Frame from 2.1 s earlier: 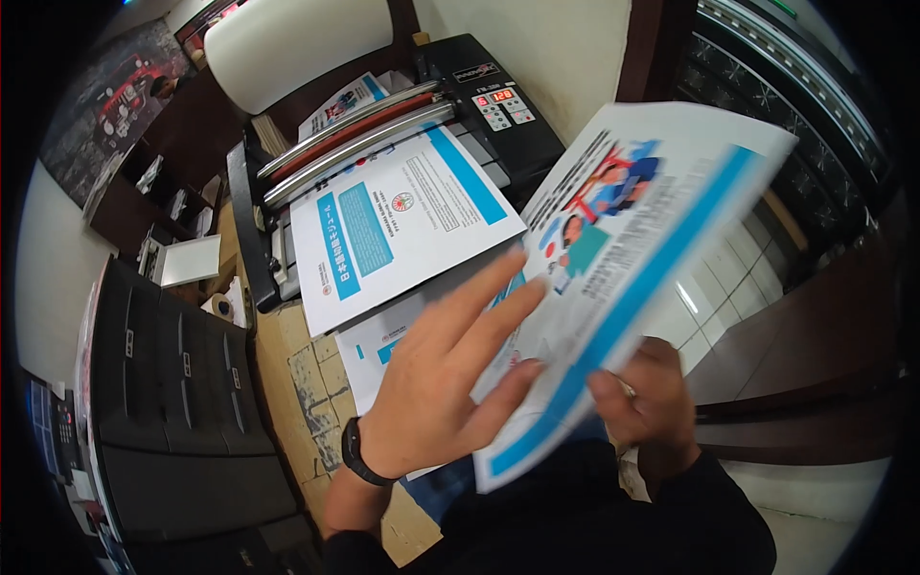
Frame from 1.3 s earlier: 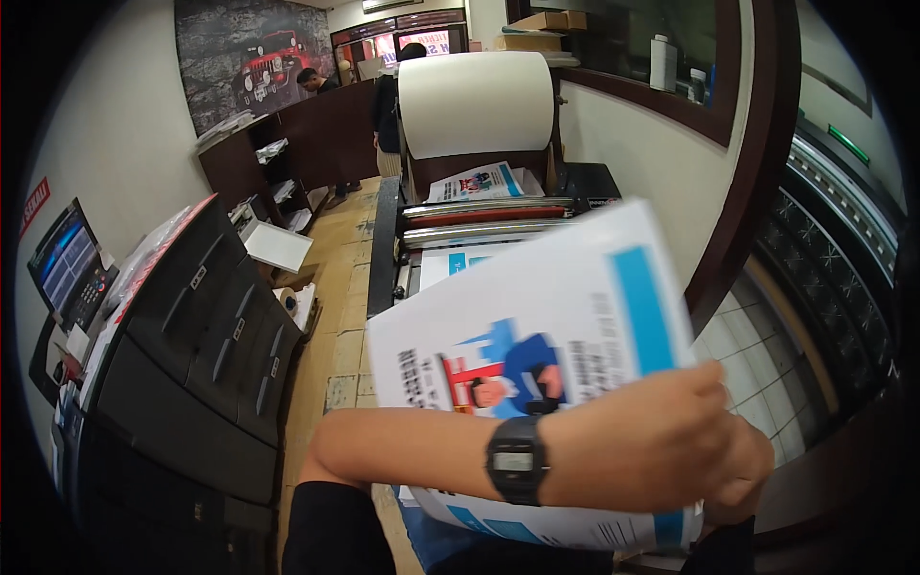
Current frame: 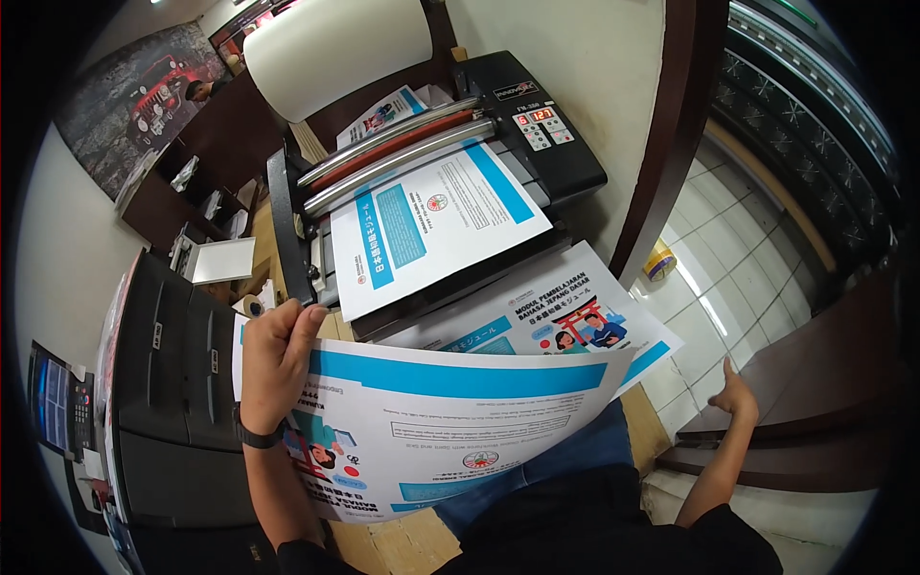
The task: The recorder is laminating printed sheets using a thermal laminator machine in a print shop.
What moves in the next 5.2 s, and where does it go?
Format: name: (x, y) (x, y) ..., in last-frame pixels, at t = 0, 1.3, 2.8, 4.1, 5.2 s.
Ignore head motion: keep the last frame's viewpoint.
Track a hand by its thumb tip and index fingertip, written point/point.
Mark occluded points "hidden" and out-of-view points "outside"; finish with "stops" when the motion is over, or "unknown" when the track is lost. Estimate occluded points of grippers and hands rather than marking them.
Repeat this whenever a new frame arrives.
printed Japanese module cover sheet: (410, 424) (499, 267) (519, 405) (485, 390) (473, 370)
left hand: (320, 304)/(294, 339) (376, 322)/(359, 283) (394, 403)/(414, 407) (360, 381)/(380, 382) (359, 354)/(375, 363)
right hand: (712, 389)/(724, 378) (664, 303)/(661, 302) (631, 312)/(634, 336) (597, 301)/(599, 323) (586, 311)/(581, 299)

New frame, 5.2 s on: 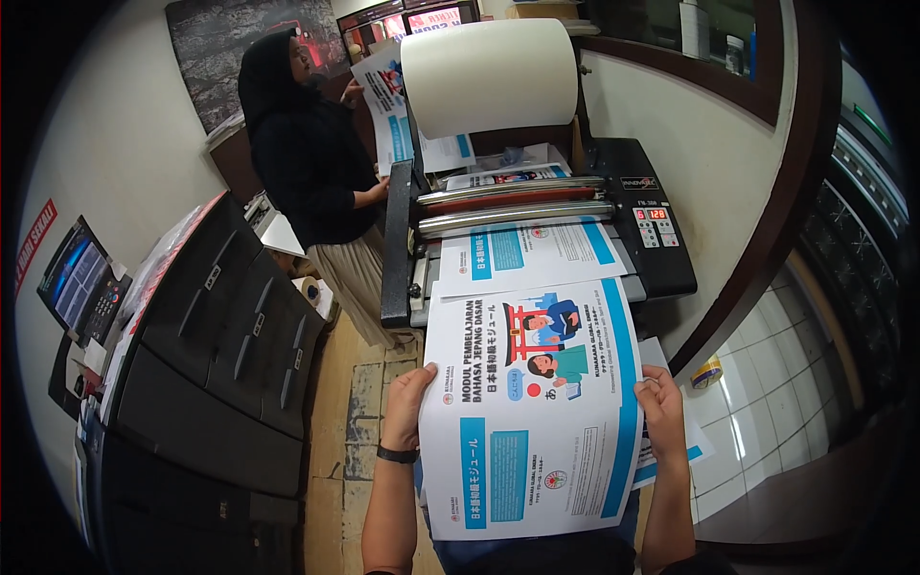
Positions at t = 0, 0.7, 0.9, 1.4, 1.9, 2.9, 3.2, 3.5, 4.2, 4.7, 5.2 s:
printed Japanese module cover sheet: (529, 410) (539, 409) (538, 404) (538, 380) (540, 372) (541, 367) (539, 363) (539, 362) (541, 360) (540, 358) (538, 353)
left hand: (430, 366)/(442, 378) (443, 365)/(434, 385) (421, 316)/(412, 317) (428, 283)/(411, 249) (448, 288)/(419, 254) (448, 283)/(423, 264) stops
right hand: (638, 384)/(636, 374) (510, 365)/(525, 314) (511, 353)/(523, 312) (514, 325)/(525, 290) (515, 317)/(525, 284) (507, 300)/(521, 273) (508, 297)/(521, 271) stops

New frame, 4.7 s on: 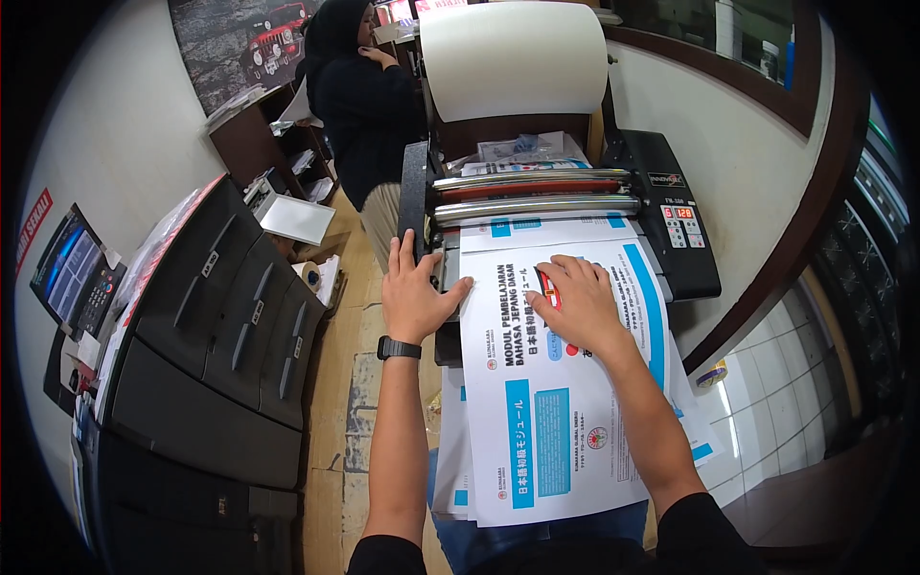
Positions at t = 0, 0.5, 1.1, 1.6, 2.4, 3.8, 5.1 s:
printed Japanese module cover sheet: (563, 368) (561, 363) (560, 354) (560, 351) (560, 349) (562, 344) (562, 341)
left hand: (464, 283)/(437, 258) (464, 284)/(436, 259) (464, 284)/(436, 258) (463, 284)/(436, 259) (462, 287)/(435, 263) (461, 297)/(433, 272) (461, 307)/(432, 283)
right hand: (533, 298)/(545, 268) (531, 293)/(545, 264) (530, 286)/(543, 259) (529, 283)/(542, 256) stops

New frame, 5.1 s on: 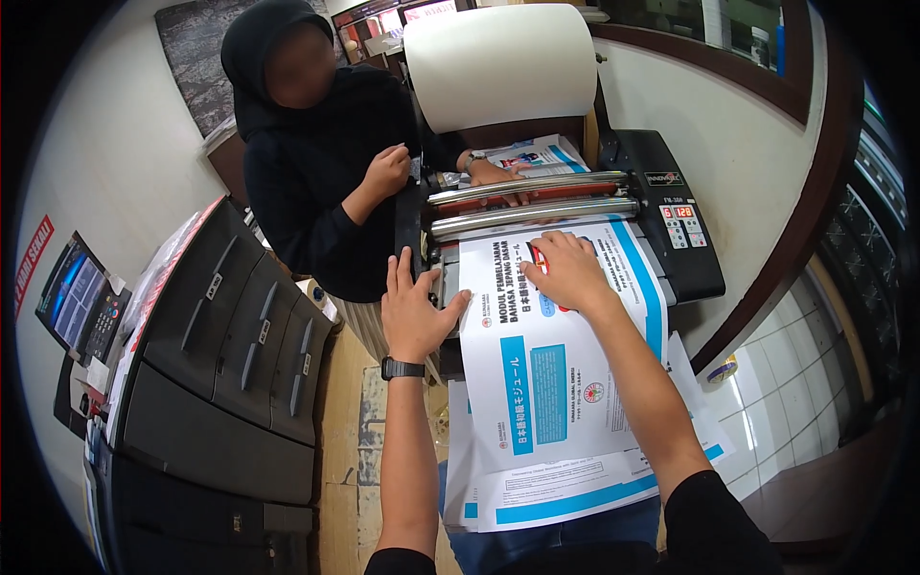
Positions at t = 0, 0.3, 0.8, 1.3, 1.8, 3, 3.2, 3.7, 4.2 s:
printed Japanese module cover sheet: (562, 328) (560, 325) (559, 324) (559, 315) (559, 311) (562, 294) stops
printed Japanese module cover sheet: (575, 474) (575, 474) (575, 474) (575, 474) (575, 474) (597, 462) (597, 458) (600, 454) (628, 449)
right hand: (526, 266)/(539, 244) (529, 263)/(539, 248) (535, 263)/(542, 250) (537, 263)/(544, 254) (539, 264)/(545, 254) (694, 432)/(718, 421) (708, 429)/(726, 417) (737, 408)/(739, 428) (797, 424)/(777, 401)

